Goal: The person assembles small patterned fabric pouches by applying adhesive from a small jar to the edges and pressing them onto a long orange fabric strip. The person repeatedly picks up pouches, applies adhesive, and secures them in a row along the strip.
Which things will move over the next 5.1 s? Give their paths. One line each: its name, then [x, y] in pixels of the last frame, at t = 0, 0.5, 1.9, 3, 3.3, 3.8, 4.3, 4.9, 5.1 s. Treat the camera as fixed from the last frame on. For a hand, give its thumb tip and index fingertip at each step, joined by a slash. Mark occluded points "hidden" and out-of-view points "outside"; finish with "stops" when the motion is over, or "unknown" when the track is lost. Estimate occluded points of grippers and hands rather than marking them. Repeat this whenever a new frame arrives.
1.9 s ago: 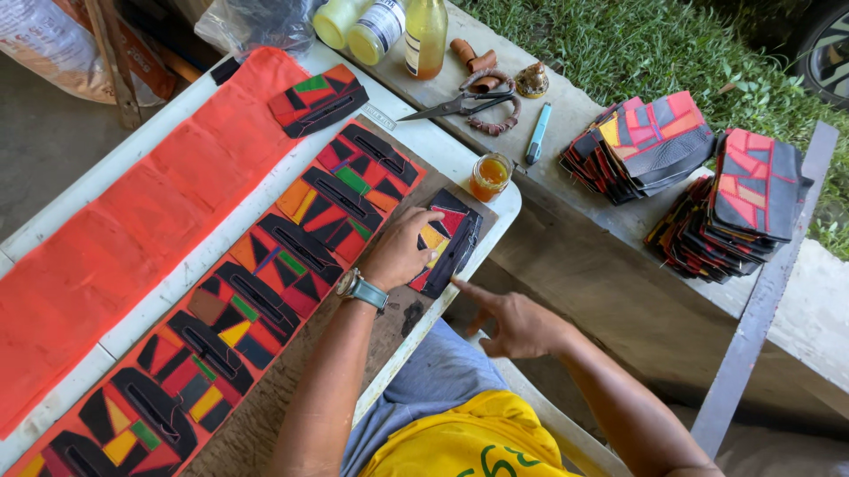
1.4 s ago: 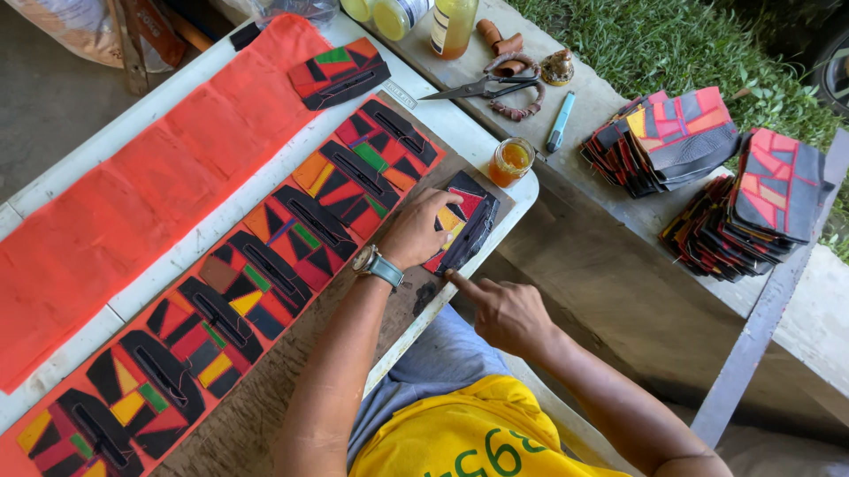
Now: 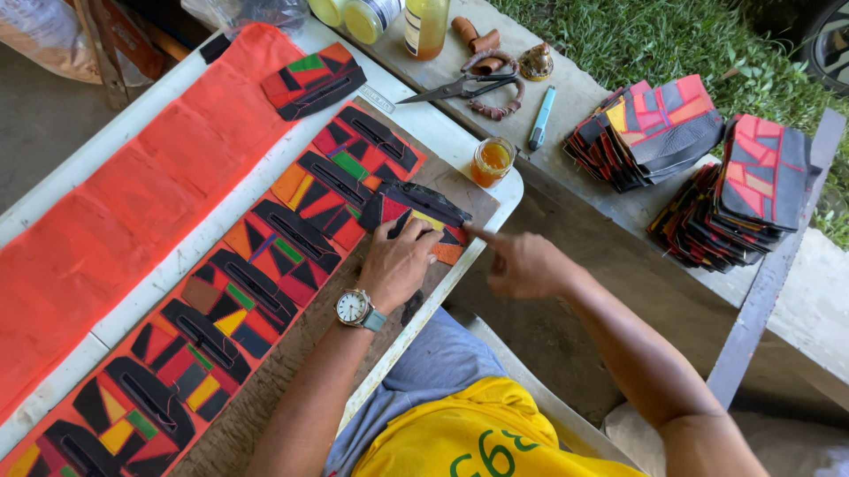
small patchwork zipper pouch: [418, 221] [424, 218] [416, 227] [443, 233] [440, 235] [442, 230] [445, 236] [449, 232] [447, 229]
left hand: [436, 259]/[441, 235] [433, 250]/[441, 230] [458, 248]/[438, 240] [426, 251]/[436, 224] [426, 251]/[436, 227] [431, 248]/[435, 221] [435, 256]/[439, 227] [440, 235]/[418, 195] [436, 226]/[424, 194]
right hand: [492, 285]/[462, 226] [488, 287]/[464, 254] [491, 193]/[494, 155] [501, 274]/[486, 204] [484, 300]/[460, 241] [503, 175]/[503, 152] [504, 279]/[479, 211] [479, 320]/[443, 277] [477, 271]/[471, 252]

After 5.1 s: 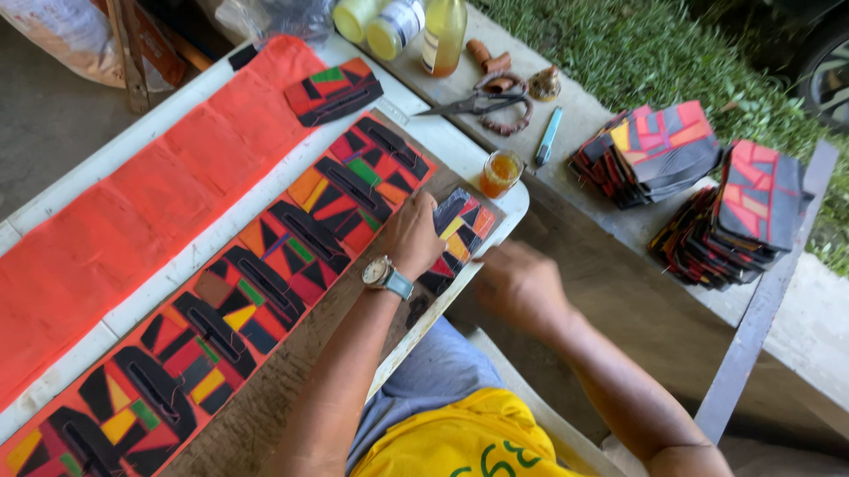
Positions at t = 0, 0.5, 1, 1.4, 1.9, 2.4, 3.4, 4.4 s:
small patchwork zipper pouch: [454, 238] [430, 216] [428, 231] [429, 236] [430, 238] [427, 253] outside outside
left hand: [443, 236]/[432, 204] [434, 229]/[416, 206] [430, 244]/[409, 224] [430, 247]/[406, 225] [433, 250]/[406, 223] [426, 254]/[416, 233] outside outside
right hand: [481, 280]/[476, 262] [505, 186]/[507, 162] [487, 311]/[467, 255] [486, 318]/[459, 267] [481, 319]/[454, 273] [464, 285]/[461, 247] [353, 300]/[359, 236] [345, 315]/[348, 264]

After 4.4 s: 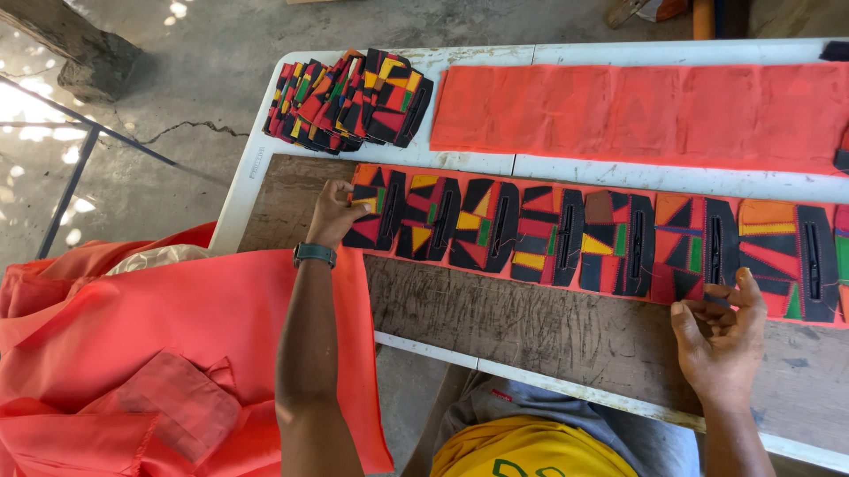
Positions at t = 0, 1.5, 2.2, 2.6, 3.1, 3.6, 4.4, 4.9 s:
left hand: [367, 206]/[353, 188] [360, 196]/[375, 208] [312, 179]/[335, 186] [341, 132]/[359, 143] [389, 107]/[406, 122] [408, 144]/[412, 161] [368, 202]/[380, 213] [315, 179]/[339, 188]
right hand: [679, 307]/[744, 279] [591, 280]/[627, 229] [598, 273]/[630, 223] [593, 275]/[626, 222] [594, 279]/[627, 226] [595, 274]/[627, 224] [600, 278]/[628, 229] [604, 272]/[631, 226]

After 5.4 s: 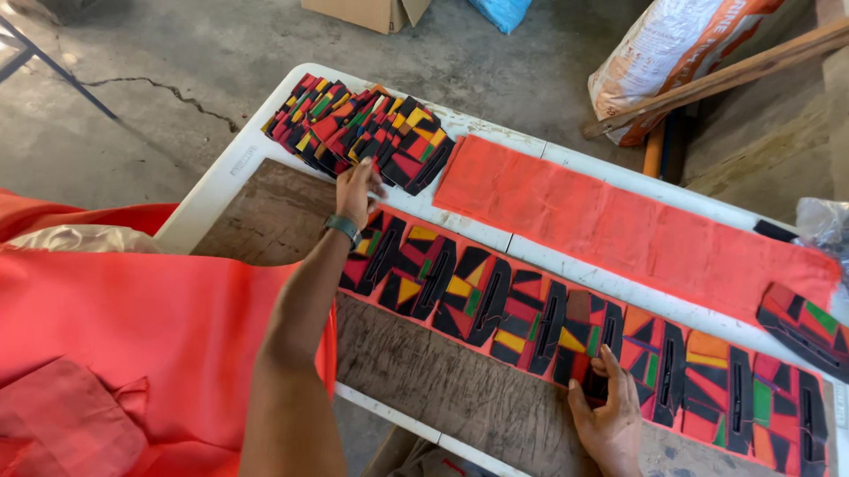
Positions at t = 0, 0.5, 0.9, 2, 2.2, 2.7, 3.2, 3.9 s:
small patchwork zipper pouch: [371, 253] [371, 253] [371, 253] [369, 248] [368, 238] [415, 81] hidden hidden
long orange fabric strip with pouches: [561, 331] [561, 331] [561, 331] [559, 334] [574, 335] [721, 143] [633, 226] [593, 220]
left hand: [361, 152]/[369, 173] [423, 195]/[421, 212] [370, 198]/[356, 194] [370, 210]/[360, 208] [363, 202]/[359, 196] [381, 184]/[380, 169] [418, 200]/[421, 181] [391, 231]/[386, 221]
right hand: [575, 383]/[610, 347] [563, 376]/[596, 340] [772, 392]/[841, 367] [800, 382]/[826, 340] [840, 389]/outside outside outside outside

